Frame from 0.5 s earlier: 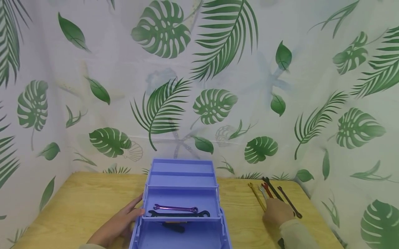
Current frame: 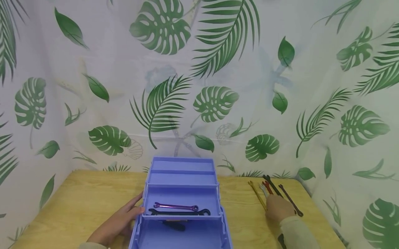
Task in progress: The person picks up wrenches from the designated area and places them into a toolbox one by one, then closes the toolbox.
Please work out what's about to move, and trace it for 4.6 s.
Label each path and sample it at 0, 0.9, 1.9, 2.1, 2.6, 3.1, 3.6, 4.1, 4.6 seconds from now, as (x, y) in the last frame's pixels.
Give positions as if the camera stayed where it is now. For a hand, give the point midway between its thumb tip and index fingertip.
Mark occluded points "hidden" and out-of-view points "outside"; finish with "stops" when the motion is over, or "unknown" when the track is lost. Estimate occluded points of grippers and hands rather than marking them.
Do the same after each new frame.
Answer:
gold wrench: (258, 196) (259, 196) (258, 193) (258, 194) (256, 196) (254, 197) (253, 197) (250, 198) (248, 198)
right hand: (270, 205) (270, 205) (266, 193) (266, 195) (262, 200) (261, 202) (260, 203) (259, 203) (257, 206)

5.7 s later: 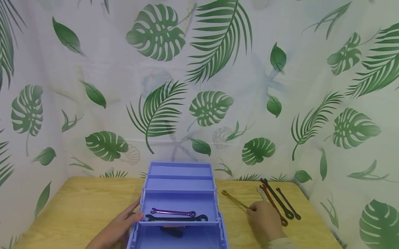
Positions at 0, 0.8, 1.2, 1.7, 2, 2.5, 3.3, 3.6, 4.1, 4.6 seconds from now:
gold wrench: (239, 203) (236, 185) (228, 183) (224, 186) (219, 187) (216, 189) (210, 192) (210, 195) (208, 196) (206, 197)
right hand: (250, 205) (247, 190) (241, 188) (237, 189) (234, 190) (232, 191) (229, 194) (228, 195) stops

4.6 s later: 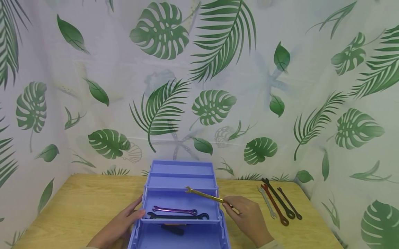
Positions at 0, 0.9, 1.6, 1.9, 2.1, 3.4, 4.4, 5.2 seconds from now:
gold wrench: (208, 196) (207, 198) (202, 202) (196, 201) (194, 200) (182, 203) stops
right hand: (227, 197) (226, 198) (220, 198) (216, 197) (211, 196) (204, 198) (209, 195) (230, 195)

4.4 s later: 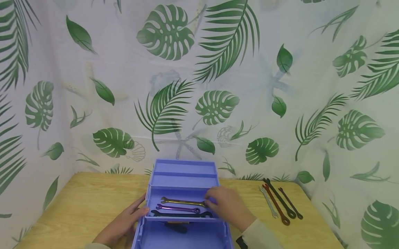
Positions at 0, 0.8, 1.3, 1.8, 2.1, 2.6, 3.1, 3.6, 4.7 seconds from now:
right hand: (211, 194) (232, 194) (232, 195) (231, 195) (231, 196) (231, 197) (230, 199) (230, 200) (275, 204)

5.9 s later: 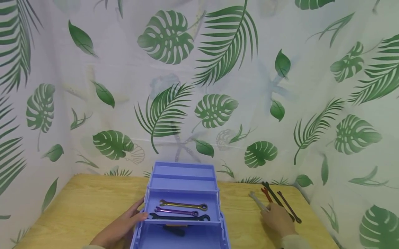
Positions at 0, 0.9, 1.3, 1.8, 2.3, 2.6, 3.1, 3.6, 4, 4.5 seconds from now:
silver wrench: (261, 204) (256, 205) (255, 206) (255, 207) (255, 207) (255, 206) (251, 204) (246, 197) (241, 191) (234, 192)
right hand: (265, 205) (260, 203) (259, 205) (259, 207) (259, 207) (259, 207) (255, 204) (250, 197) (247, 191) (242, 193)

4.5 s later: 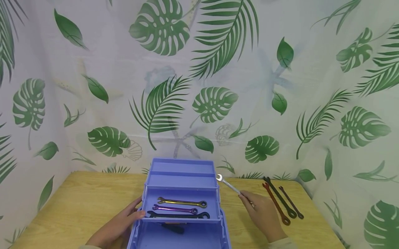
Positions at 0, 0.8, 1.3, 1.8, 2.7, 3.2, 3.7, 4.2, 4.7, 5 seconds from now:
silver wrench: (234, 189) (228, 192) (227, 193) (224, 195) (215, 200) (202, 202) (190, 203) (181, 203) stops
right hand: (242, 189) (239, 192) (237, 193) (235, 194) (227, 197) (216, 199) (205, 197) (200, 199) (212, 192) (237, 192)

